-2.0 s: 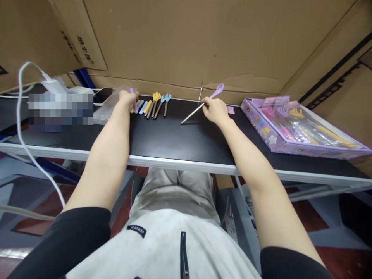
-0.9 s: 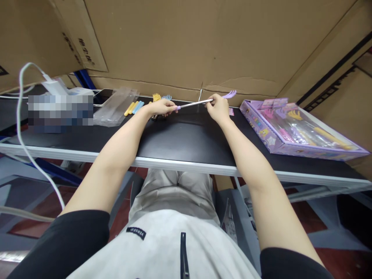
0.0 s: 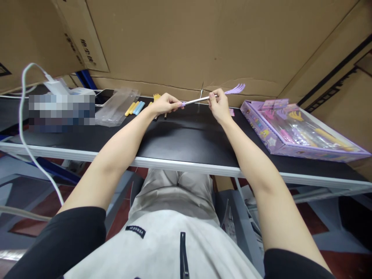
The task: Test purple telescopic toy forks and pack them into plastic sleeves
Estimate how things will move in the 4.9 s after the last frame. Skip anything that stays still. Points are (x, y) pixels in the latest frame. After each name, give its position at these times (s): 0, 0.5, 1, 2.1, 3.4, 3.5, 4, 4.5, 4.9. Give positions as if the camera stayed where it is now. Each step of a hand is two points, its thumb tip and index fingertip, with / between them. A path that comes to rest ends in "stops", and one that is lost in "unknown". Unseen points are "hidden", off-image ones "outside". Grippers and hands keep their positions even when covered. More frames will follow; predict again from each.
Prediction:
purple telescopic toy fork: (209, 97) (204, 100) (207, 97) (204, 98) (187, 113) stops
purple handle grip: (180, 105) (188, 105) (190, 104) (188, 104) (188, 123) (187, 122) stops
left hand: (188, 105)/(182, 110) (194, 105)/(188, 111) (195, 104)/(190, 109) (193, 104)/(188, 107) (187, 114)/(188, 114) (188, 114)/(188, 114) (183, 112)/(182, 113) (176, 115)/(176, 116) (176, 115)/(176, 116)

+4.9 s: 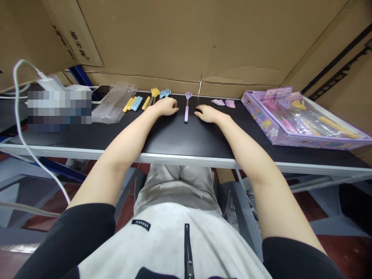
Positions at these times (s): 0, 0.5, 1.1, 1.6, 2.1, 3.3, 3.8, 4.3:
purple telescopic toy fork: (187, 107) (187, 107) (186, 108) (200, 99) (204, 95) (204, 84) (199, 83) (198, 85)
purple handle grip: (187, 115) (187, 115) (182, 115) (190, 108) (191, 100) (158, 88) (175, 86) (171, 88)
left hand: (176, 109)/(175, 110) (187, 110)/(182, 114) (185, 114)/(182, 117) (190, 109)/(189, 111) (194, 101)/(192, 106) (164, 85)/(162, 88) (177, 88)/(177, 90) (173, 89)/(173, 92)
right hand: (195, 113)/(195, 108) (195, 113)/(195, 109) (195, 113)/(194, 109) (207, 82)/(206, 91) (210, 74)/(208, 87) (250, 79)/(242, 80) (219, 76)/(219, 81) (222, 76)/(221, 83)

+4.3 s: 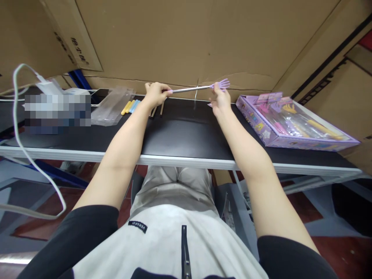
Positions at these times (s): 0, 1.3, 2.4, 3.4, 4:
purple telescopic toy fork: (194, 89) (192, 93) (200, 88) (182, 107) (182, 110)
purple handle grip: (169, 92) (175, 97) (167, 94) (175, 117) (181, 119)
left hand: (170, 92)/(170, 95) (178, 96)/(179, 100) (172, 93)/(171, 96) (181, 108)/(178, 113) (182, 109)/(179, 110)
right hand: (216, 81)/(216, 88) (207, 81)/(204, 89) (234, 75)/(231, 83) (197, 114)/(198, 110) (195, 116)/(195, 113)

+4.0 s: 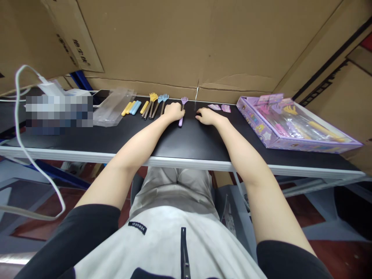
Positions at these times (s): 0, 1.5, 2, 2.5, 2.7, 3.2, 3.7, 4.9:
clear plastic sleeve: hidden (116, 106) (117, 105) (117, 99) (136, 79) (159, 75) (159, 95) (165, 104)
right hand: (195, 117)/(195, 114) (196, 117)/(196, 115) (197, 117)/(196, 115) (197, 117)/(196, 114) (193, 109)/(192, 106) (178, 109)/(179, 102) (180, 116)/(179, 109) (179, 109)/(184, 109)

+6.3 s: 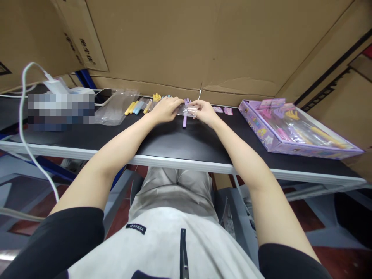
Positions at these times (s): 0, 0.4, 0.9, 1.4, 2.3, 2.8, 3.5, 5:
purple telescopic toy fork: (185, 113) (185, 113) (185, 113) (187, 110) (198, 105) (196, 108) (195, 108) (172, 109)
purple handle grip: (185, 121) (185, 121) (185, 121) (191, 115) (214, 106) (213, 107) (212, 108) (191, 112)
clear plastic sleeve: (169, 106) (170, 108) (155, 102) (140, 99) (139, 99) (139, 99) (140, 99) (161, 106)
left hand: (176, 113)/(185, 105) (177, 116)/(182, 112) (166, 108)/(168, 109) (154, 105)/(157, 104) (153, 105)/(157, 103) (157, 107)/(159, 106) (158, 107)/(159, 105) (167, 111)/(171, 110)
right hand: (181, 110)/(186, 107) (185, 110)/(181, 109) (188, 110)/(183, 107) (192, 118)/(191, 118) (213, 109)/(215, 109) (210, 110)/(214, 110) (209, 110)/(214, 110) (192, 116)/(194, 115)

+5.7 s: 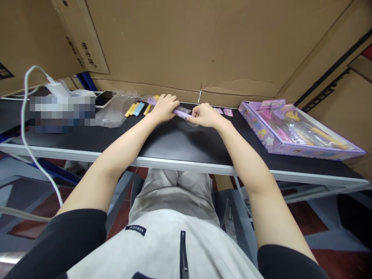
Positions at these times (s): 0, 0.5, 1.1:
purple telescopic toy fork: (171, 109) (181, 114) (183, 115)
purple handle grip: (183, 115) (186, 119) (183, 123)
clear plastic sleeve: (164, 107) (182, 115) (185, 117)
left hand: (174, 111)/(178, 108) (180, 118)/(186, 116) (176, 121)/(186, 120)
right hand: (186, 119)/(192, 121) (187, 123)/(189, 121) (184, 127)/(186, 130)

